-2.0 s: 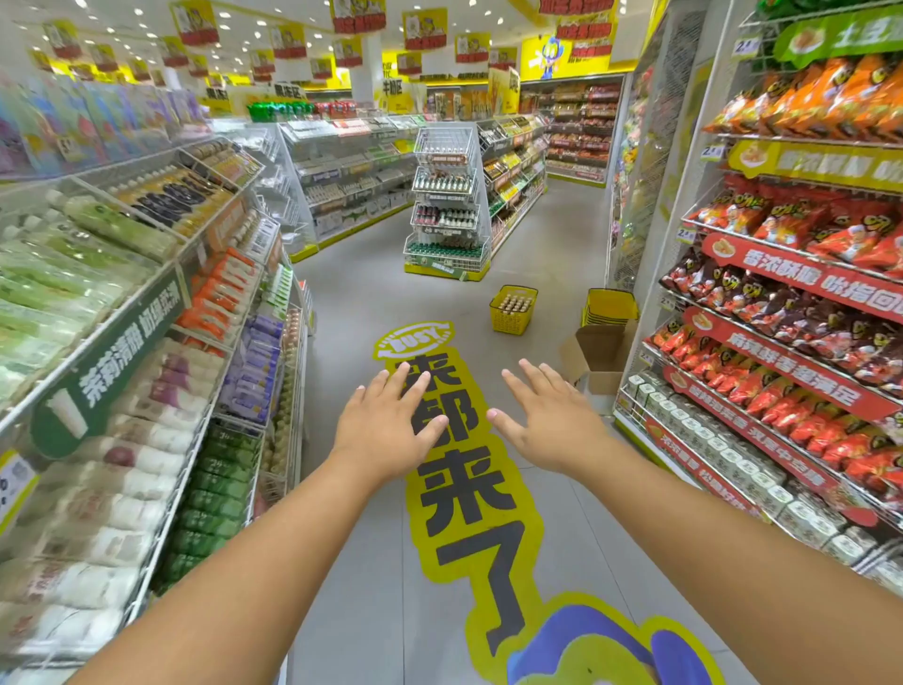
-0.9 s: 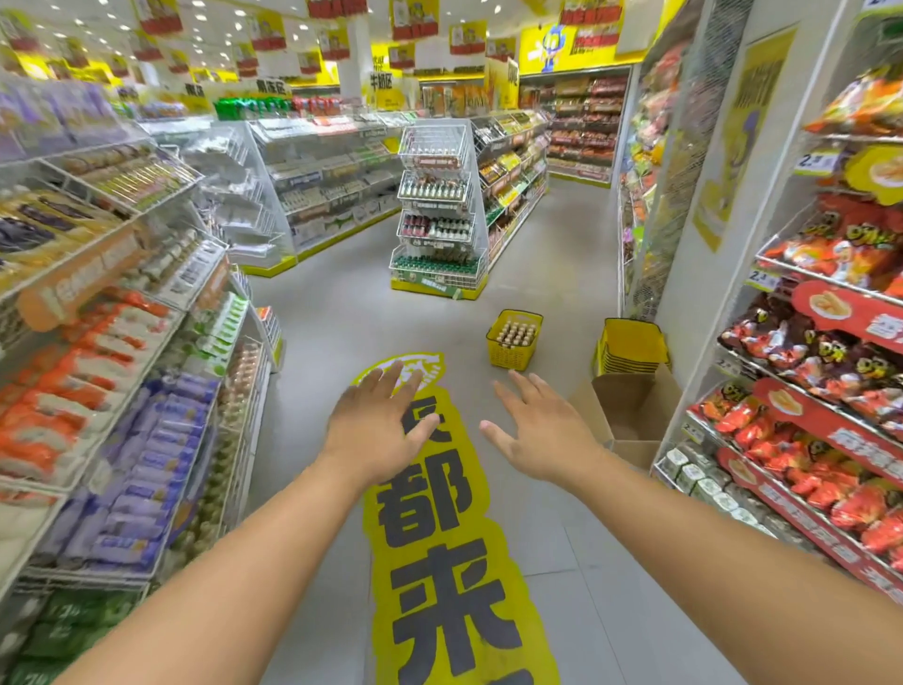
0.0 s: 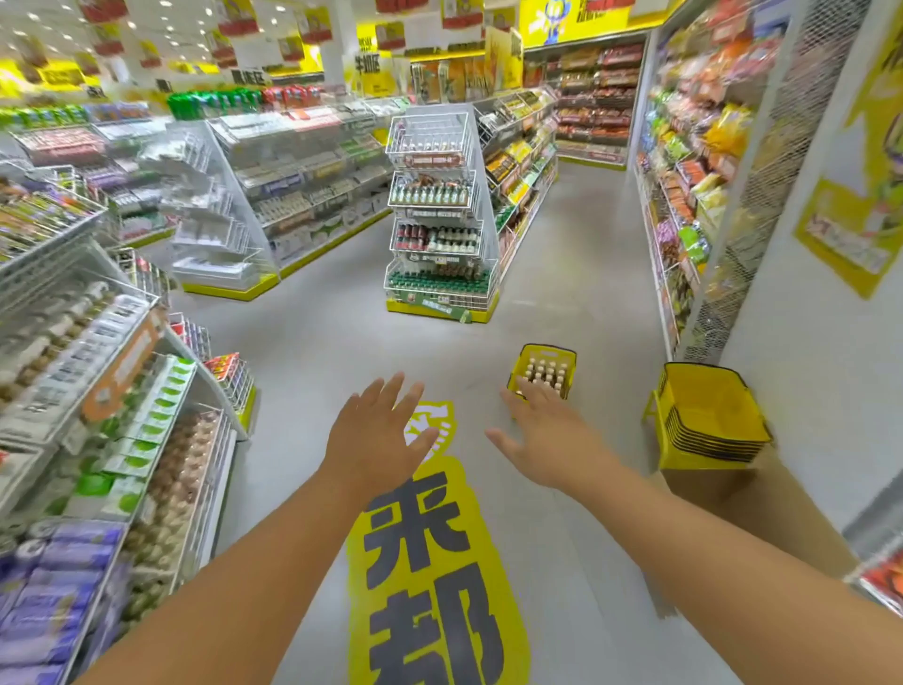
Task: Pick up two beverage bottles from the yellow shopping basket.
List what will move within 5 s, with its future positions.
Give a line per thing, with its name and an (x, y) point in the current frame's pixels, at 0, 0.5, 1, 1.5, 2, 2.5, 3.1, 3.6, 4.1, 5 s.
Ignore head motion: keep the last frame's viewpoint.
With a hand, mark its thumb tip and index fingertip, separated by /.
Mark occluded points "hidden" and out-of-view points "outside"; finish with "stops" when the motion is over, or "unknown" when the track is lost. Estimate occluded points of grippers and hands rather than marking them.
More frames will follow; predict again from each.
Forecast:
left hand: (432, 425)/(418, 378) (436, 303)/(427, 283) (418, 240)/(415, 230) (433, 210)/(429, 203) (451, 201)/(455, 193) (496, 204)/(506, 202) (546, 228)/(559, 232) (560, 281)/(571, 287) (557, 334)/(571, 336) (559, 370)/(564, 371)
right hand: (491, 424)/(506, 381) (474, 314)/(485, 293) (447, 252)/(460, 238) (457, 221)/(467, 212) (471, 212)/(484, 208) (515, 220)/(532, 218) (552, 238)/(568, 243) (560, 278)/(572, 290) (557, 333)/(569, 345) (557, 375)/(562, 379)

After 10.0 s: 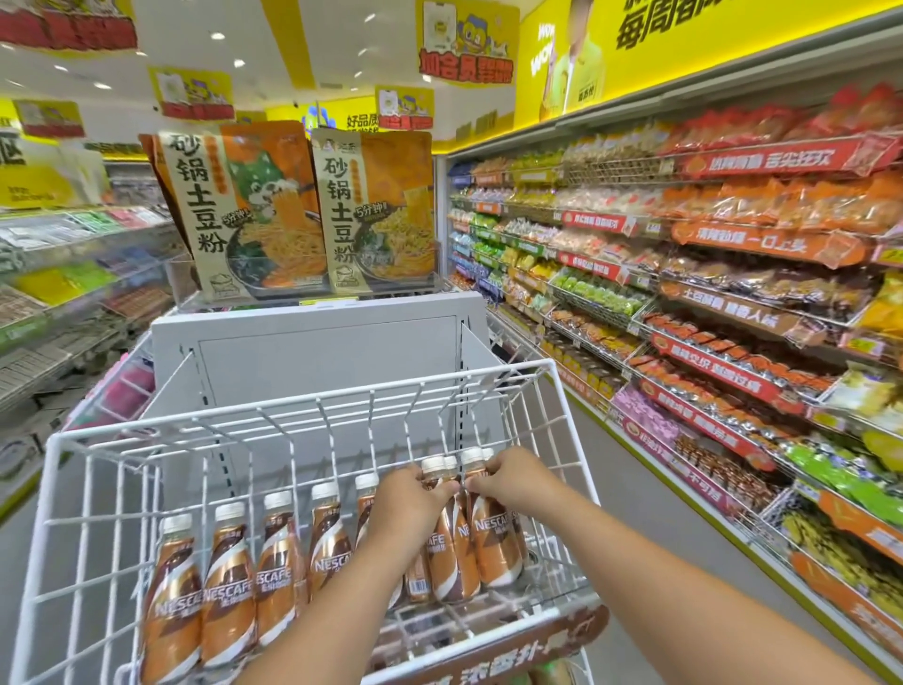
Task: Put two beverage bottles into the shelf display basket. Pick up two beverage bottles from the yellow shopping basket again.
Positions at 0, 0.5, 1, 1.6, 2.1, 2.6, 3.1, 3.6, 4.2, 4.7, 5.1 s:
left hand: (455, 471)/(417, 459) (448, 470)/(408, 444) (486, 541)/(451, 477) outside/(494, 615) outside unknown
right hand: (468, 482)/(495, 496) (483, 472)/(496, 444) (505, 554)/(504, 482) outside/(611, 619) outside unknown

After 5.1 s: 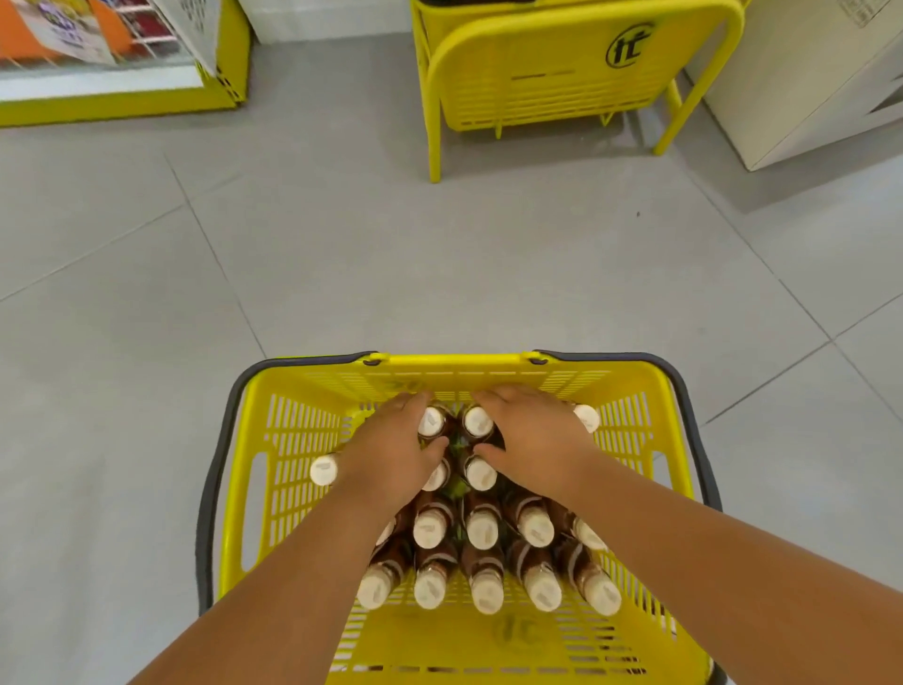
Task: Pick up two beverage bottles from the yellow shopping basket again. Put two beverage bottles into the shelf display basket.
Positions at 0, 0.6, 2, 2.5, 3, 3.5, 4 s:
right hand: (474, 437)/(472, 385) (480, 433)/(484, 415) unknown

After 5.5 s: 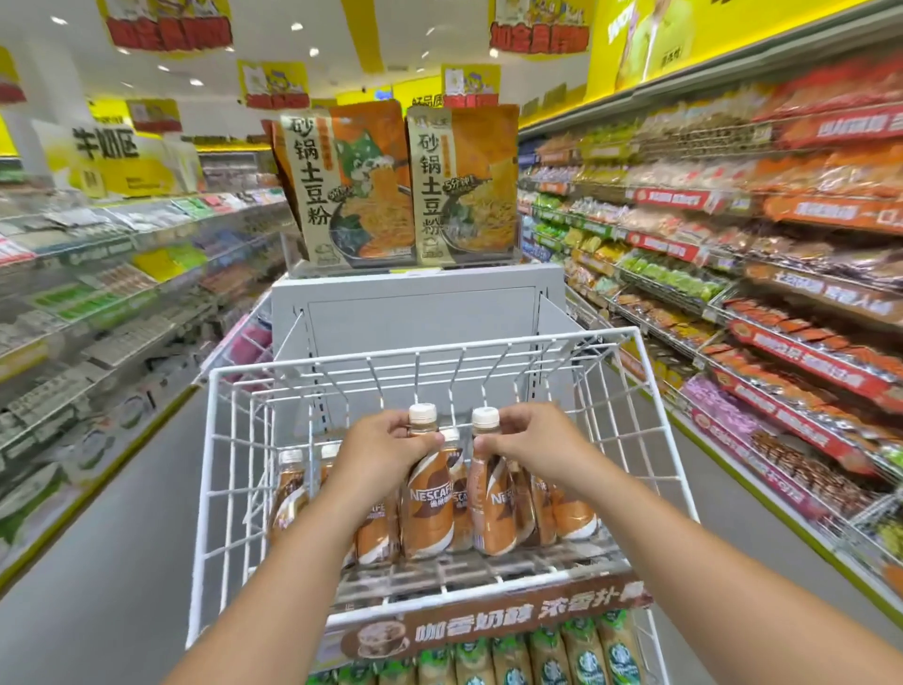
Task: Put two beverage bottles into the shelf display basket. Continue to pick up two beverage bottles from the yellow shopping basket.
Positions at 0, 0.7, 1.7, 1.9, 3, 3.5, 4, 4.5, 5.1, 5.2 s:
brown Nescafe coffee bottle: (425, 484) (440, 502) (493, 493) (493, 493) hidden hidden hidden hidden hidden hidden
brown Nescafe coffee bottle: (491, 484) (485, 493) (529, 486) (529, 486) hidden hidden hidden hidden hidden hidden
left hand: (444, 437)/(429, 428) (450, 448)/(417, 435) (511, 489)/(477, 427) (567, 522)/(527, 452) unknown
right hand: (472, 442)/(479, 435) (464, 452)/(485, 446) (545, 498)/(550, 431) (599, 532)/(599, 459) unknown

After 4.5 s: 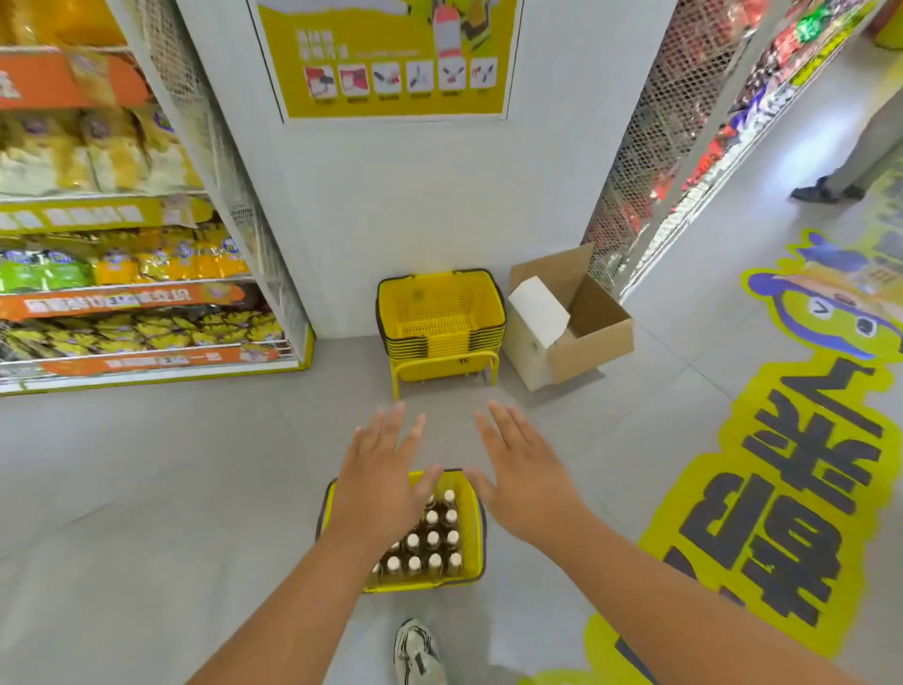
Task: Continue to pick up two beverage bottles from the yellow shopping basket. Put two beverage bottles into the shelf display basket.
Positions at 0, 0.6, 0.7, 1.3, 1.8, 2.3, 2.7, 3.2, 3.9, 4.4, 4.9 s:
brown Nescafe coffee bottle: (429, 501) (429, 501) (429, 501) (429, 501) (429, 501) (425, 480) (418, 423) (407, 346) (383, 337) hidden hidden
brown Nescafe coffee bottle: (449, 500) (449, 500) (449, 500) (449, 500) (447, 498) (448, 476) (459, 430) (490, 332) (518, 266) outside hidden
left hand: (437, 464)/(417, 424) (431, 481)/(419, 464) (430, 486)/(418, 470) (434, 500)/(425, 483) (435, 506)/(431, 494) (432, 482)/(426, 472) (426, 428)/(418, 412) (418, 345)/(410, 329) (383, 308)/(357, 279) unknown
right hand: (467, 468)/(484, 428) (446, 479)/(455, 458) (446, 486)/(453, 463) (442, 499)/(446, 479) (445, 501)/(448, 496) (445, 482)/(446, 472) (455, 438)/(460, 422) (488, 336)/(495, 310) (497, 250)/(488, 219) outside unknown

